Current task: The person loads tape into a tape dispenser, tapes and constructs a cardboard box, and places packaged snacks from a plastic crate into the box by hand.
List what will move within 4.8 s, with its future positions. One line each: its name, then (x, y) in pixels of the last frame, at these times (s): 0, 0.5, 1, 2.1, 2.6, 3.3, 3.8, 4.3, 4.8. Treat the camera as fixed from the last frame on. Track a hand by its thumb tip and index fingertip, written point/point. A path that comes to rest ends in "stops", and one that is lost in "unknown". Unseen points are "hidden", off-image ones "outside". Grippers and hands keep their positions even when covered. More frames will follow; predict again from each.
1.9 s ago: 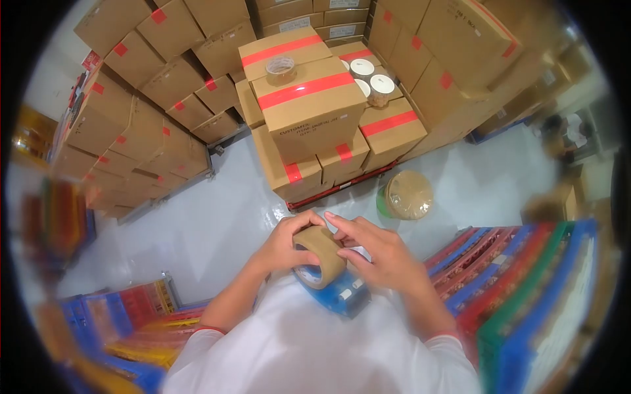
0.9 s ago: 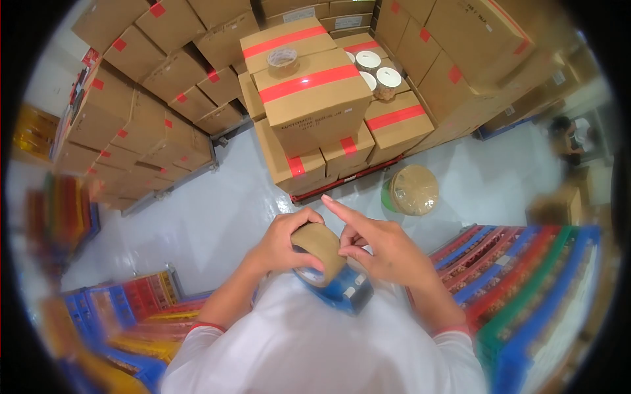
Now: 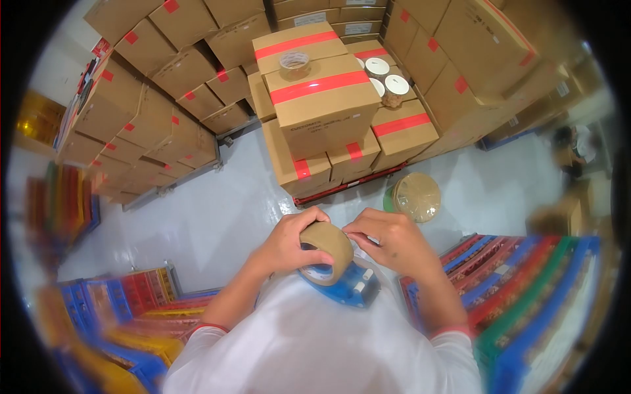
left hand: (333, 262)/(324, 228) (333, 259)/(322, 229) (334, 258)/(324, 223) (327, 268)/(335, 208) (337, 265)/(336, 219) (338, 272)/(333, 231) (338, 269)/(331, 227) stops
right hand: (359, 237)/(349, 228) (354, 242)/(355, 237) (355, 237)/(347, 218) (364, 209)/(366, 199) (351, 253)/(344, 214) (352, 259)/(340, 207) (354, 254)/(344, 196) (358, 237)/(347, 219) (353, 234)/(355, 230)

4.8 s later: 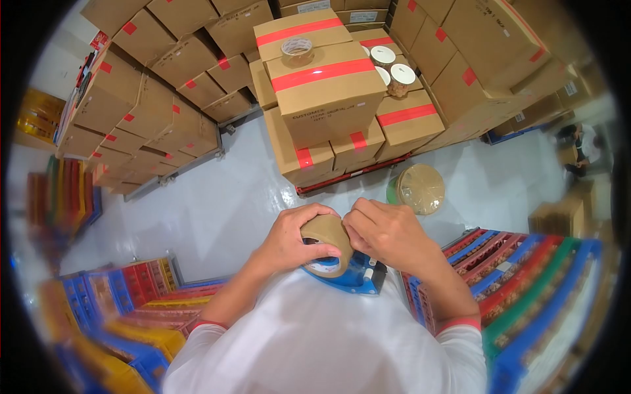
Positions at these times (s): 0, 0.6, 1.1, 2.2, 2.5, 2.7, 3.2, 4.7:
blue tape dispenser with brown tape roll: (338, 254) (343, 252) (341, 251) (343, 248) (332, 245) (310, 251) (249, 272) (74, 229)
left hand: (339, 254)/(333, 220) (340, 252)/(337, 218) (339, 253)/(338, 213) (340, 237)/(346, 228) (320, 226)/(321, 222) (288, 221)/(289, 219) (233, 253)/(234, 254) (81, 240)/(82, 239)
right hand: (356, 229)/(358, 226) (355, 224)/(351, 218) (361, 233)/(362, 231) (366, 241)/(352, 230) (372, 246)/(351, 207) (339, 287)/(326, 218) (285, 279)/(251, 250) (82, 228)/(76, 225)

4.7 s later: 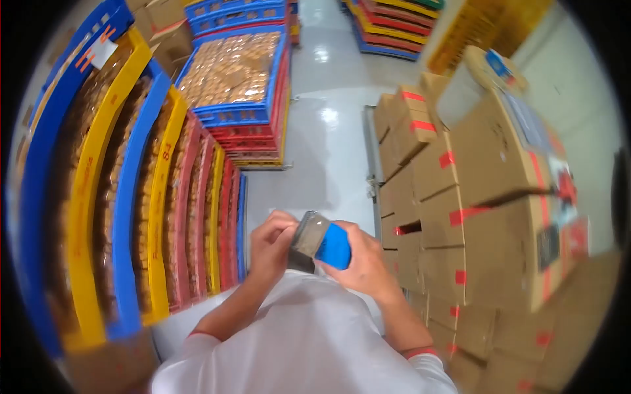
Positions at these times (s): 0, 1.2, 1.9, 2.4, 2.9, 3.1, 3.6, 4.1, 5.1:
blue tape dispenser with brown tape roll: (321, 242) (353, 48) (403, 31) (456, 12) (550, 122) (547, 162) (538, 116) stops
blue tape dispenser with red tape roll: (498, 65) (498, 65) (498, 65) (498, 65) (498, 65) (498, 65) (498, 65) (495, 67) (542, 119)
left hand: (293, 231)/(297, 234) (340, 27)/(343, 36) (376, 21)/(377, 23) (391, 23)/(396, 27) (401, 29)/(407, 33) (405, 31)/(410, 37) (437, 38)/(445, 45) (460, 41)/(466, 53) (468, 44)/(473, 58)
right hand: (319, 260)/(333, 225) (365, 49)/(358, 27) (405, 30)/(411, 21) (455, 9)/(464, 7) (556, 122)/(558, 137) (555, 163)/(552, 176) (507, 67)/(515, 76) (497, 57)/(513, 72) (508, 74)/(502, 85)

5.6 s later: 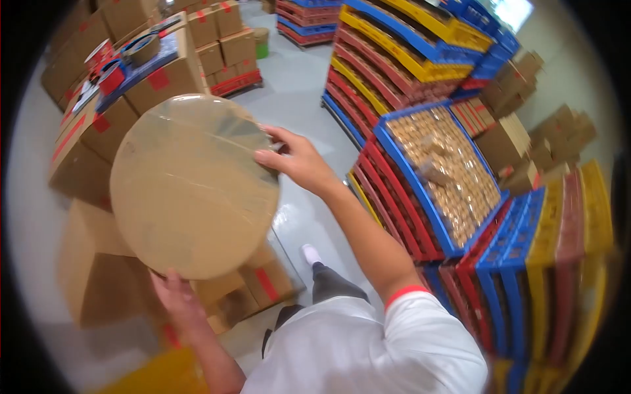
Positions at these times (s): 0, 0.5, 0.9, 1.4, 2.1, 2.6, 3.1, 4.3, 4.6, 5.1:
white bucket with taped cardboard lid: (195, 187) (371, 290) (385, 302) (392, 313) (392, 313) (392, 313) (392, 313) (392, 313) (392, 313) hidden
stack of flattened cardboard boxes: (202, 286) (202, 286) (202, 286) (202, 286) (202, 286) (202, 286) (198, 247) (291, 260) (359, 279) (389, 303)
plain assembled cardboard box: (104, 266) (104, 266) (104, 266) (104, 266) (104, 266) (104, 266) (108, 264) (221, 316) (323, 336) (373, 337)
left hand: (165, 269)/(156, 249) (351, 299)/(344, 279) (369, 343)/(363, 333) (350, 346)/(344, 340) (306, 340)/(300, 334) (133, 340)/(132, 336) unknown
right hand: (258, 155)/(259, 135) (425, 315)/(421, 308) (406, 318)/(404, 321) (396, 326)/(393, 327) (389, 301)/(393, 294) (272, 246)/(273, 240) (221, 214)/(221, 227) (354, 300)/(344, 295) (408, 335)/(401, 330) (423, 354)/(417, 349)

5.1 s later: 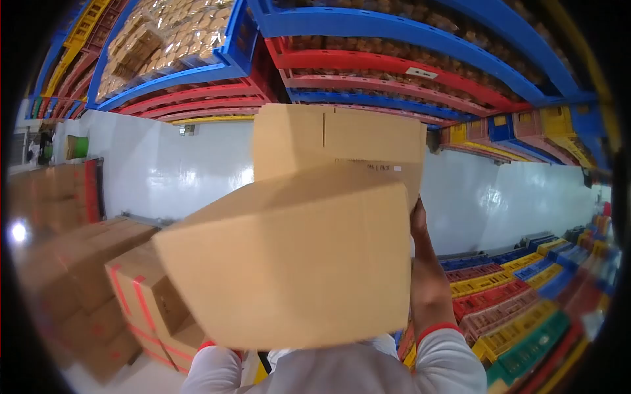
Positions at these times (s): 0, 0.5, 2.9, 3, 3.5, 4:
stack of flattened cardboard boxes: (340, 158) (358, 174) stops
plain assembled cardboard box: (291, 258) (301, 199) (243, 189) stops
left hand: (262, 223)/(262, 222) (244, 225)/(251, 222) unknown
right hand: (415, 196)/(402, 194) (422, 187)/(431, 173) unknown

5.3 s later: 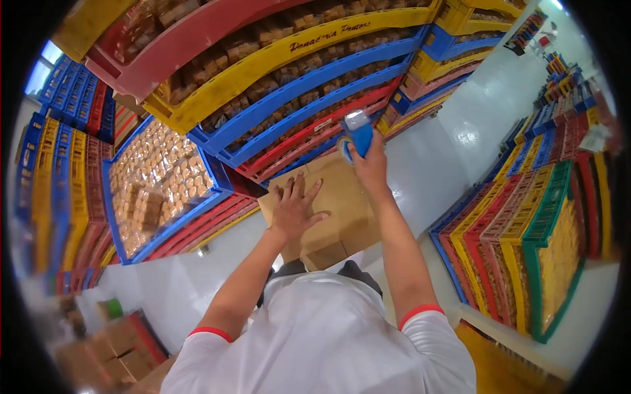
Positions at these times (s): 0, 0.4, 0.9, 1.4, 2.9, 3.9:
blue tape dispenser with brown tape roll: (356, 137) (397, 201) (390, 215) (378, 213) (376, 202) (390, 244)
left hand: (326, 216)/(319, 181) (313, 211)/(306, 181) (322, 214)/(314, 184) (356, 183)/(360, 185) (351, 145)/(351, 156) (377, 217)/(383, 186)
right hand: (357, 143)/(379, 128) (385, 205)/(412, 192) (380, 225)/(405, 211) (380, 230)/(396, 199) (381, 220)/(387, 190) (388, 246)/(396, 238)

